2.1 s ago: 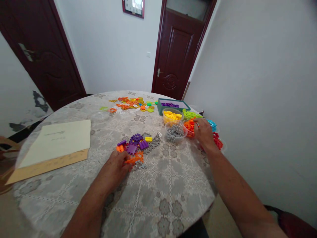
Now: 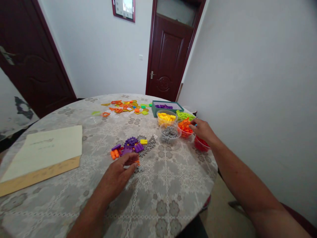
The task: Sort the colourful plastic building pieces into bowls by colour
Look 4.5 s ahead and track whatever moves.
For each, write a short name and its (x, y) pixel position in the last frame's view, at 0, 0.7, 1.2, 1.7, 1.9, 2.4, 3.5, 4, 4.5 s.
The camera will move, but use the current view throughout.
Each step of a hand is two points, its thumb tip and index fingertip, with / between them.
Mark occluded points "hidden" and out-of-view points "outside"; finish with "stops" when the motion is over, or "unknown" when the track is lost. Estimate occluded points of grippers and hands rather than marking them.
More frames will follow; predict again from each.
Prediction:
left hand: (138, 163)/(139, 157) (137, 163)/(139, 158) (118, 157)/(121, 153) (130, 170)/(132, 162) (129, 169)/(133, 164) (136, 162)/(135, 163) (132, 176)/(134, 163) (134, 172)/(143, 156) (137, 170)/(142, 161)
right hand: (190, 126)/(190, 125) (188, 129)/(187, 128) (163, 148)/(160, 146) (141, 167)/(138, 165) (140, 169)/(139, 166) (139, 163)/(137, 162) (186, 123)/(183, 122) (139, 171)/(138, 172) (156, 147)/(155, 147)

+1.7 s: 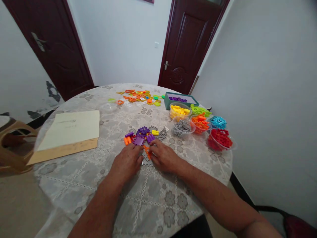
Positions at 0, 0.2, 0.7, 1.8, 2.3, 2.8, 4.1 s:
yellow ridged block: (155, 133) (155, 133) (155, 133) (155, 133) (155, 133) (155, 133) (153, 147)
left hand: (141, 157)/(143, 150) (141, 156)/(144, 152) (148, 150)/(147, 151) (143, 163)/(145, 151) (146, 160)/(154, 146) (149, 158)/(153, 150) (127, 148)/(128, 138)
right hand: (152, 156)/(149, 154) (151, 157)/(150, 155) (151, 152)/(149, 150) (203, 118)/(199, 116) (150, 159)/(149, 160) (168, 139)/(167, 139) (155, 149)/(150, 146)

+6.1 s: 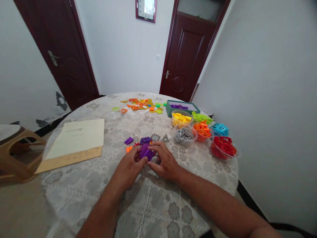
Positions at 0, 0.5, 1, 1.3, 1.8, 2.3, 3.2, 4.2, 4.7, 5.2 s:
purple ridged block: (149, 154) (165, 138) hidden hidden hidden hidden hidden hidden hidden hidden
purple square plate: (144, 152) (163, 136) hidden hidden hidden hidden hidden hidden hidden hidden
left hand: (148, 157)/(148, 150) (143, 153)/(143, 149) (135, 150)/(137, 148) (130, 154)/(132, 147) (133, 159)/(134, 154) (133, 160)/(135, 154) (131, 157)/(136, 153) (132, 156)/(135, 152) (132, 156)/(135, 152) (134, 156)/(135, 152)
right hand: (149, 164)/(148, 149) (164, 139)/(162, 135) (180, 102)/(181, 98) (167, 124)/(162, 122) (155, 144)/(151, 139) (147, 148)/(147, 143) (156, 141)/(151, 134) (150, 145)/(147, 144) (149, 144)/(146, 143) (148, 146)/(147, 143)

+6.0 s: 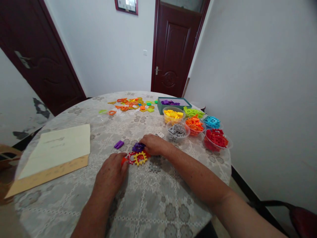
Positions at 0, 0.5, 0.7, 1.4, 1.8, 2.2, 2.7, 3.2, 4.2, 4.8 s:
purple lattice piece: (139, 146) (138, 142) (139, 143) (145, 134) (139, 136) (128, 146) (139, 133) (133, 157) (137, 158) (171, 98)
purple lattice piece: (136, 149) (136, 149) (136, 149) (136, 149) (136, 149) (110, 157) (117, 148) (93, 184) (128, 169) (168, 99)
left hand: (126, 161)/(126, 156) (126, 160)/(127, 155) (126, 161)/(127, 157) (124, 162)/(127, 156) (120, 161)/(123, 155) (121, 162)/(123, 157) (123, 156)/(124, 149) (128, 157)/(132, 155) (135, 158)/(134, 147) (123, 152)/(124, 151)
right hand: (145, 148)/(141, 146) (144, 147)/(143, 145) (145, 146)/(144, 144) (147, 136)/(146, 135) (141, 136)/(137, 133) (127, 152)/(127, 145) (138, 135)/(136, 137) (140, 159)/(129, 150) (138, 161)/(135, 155) (171, 100)/(173, 94)

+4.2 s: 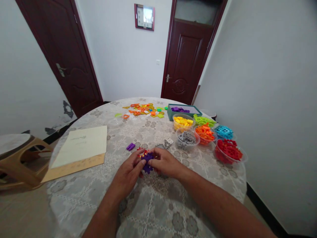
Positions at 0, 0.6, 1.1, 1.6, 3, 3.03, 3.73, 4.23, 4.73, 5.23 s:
purple lattice piece: (148, 161) (182, 104) hidden hidden hidden hidden hidden hidden hidden hidden
purple lattice piece: (148, 166) (180, 107) hidden hidden hidden hidden hidden hidden hidden hidden
grey square plate: hidden (159, 147) (159, 147) (159, 149) hidden hidden (152, 162) (171, 140) hidden hidden
grey toothed triangle: (167, 145) (167, 145) (167, 145) hidden hidden hidden (156, 156) (172, 136) hidden hidden
left hand: (146, 160)/(145, 150) (136, 153)/(137, 152) (136, 154)/(137, 152) (137, 155)/(139, 153) (147, 173)/(152, 160) (147, 173)/(153, 161) (146, 165)/(148, 155) (156, 172)/(157, 157) (163, 181)/(163, 169) (163, 177)/(161, 163)
right hand: (149, 163)/(146, 157) (182, 107)/(184, 101) (174, 129)/(168, 125) (162, 150)/(163, 145) unknown

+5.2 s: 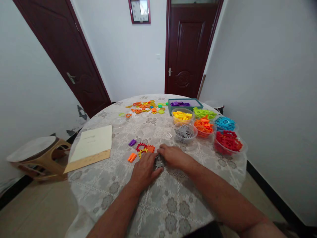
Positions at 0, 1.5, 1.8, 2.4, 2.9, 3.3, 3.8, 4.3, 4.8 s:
grey lattice square: (159, 162) (158, 157) (156, 156) (189, 124) hidden hidden hidden hidden hidden
grey toothed triangle: (159, 157) (160, 154) (157, 153) (190, 122) hidden hidden hidden hidden hidden
left hand: (161, 168)/(159, 157) (153, 158)/(154, 149) (154, 158)/(153, 149) (146, 155)/(148, 153) (134, 153)/(135, 149) (145, 155)/(142, 150) (149, 156)/(144, 148) (149, 156)/(145, 145) (141, 157)/(140, 148)
right hand: (163, 157)/(158, 154) (164, 158)/(154, 154) (161, 158)/(154, 154) (188, 124)/(186, 120) (190, 128)/(189, 125) (171, 136)/(168, 134) (156, 154)/(152, 151) (153, 152)/(149, 151) (155, 152)/(153, 151)

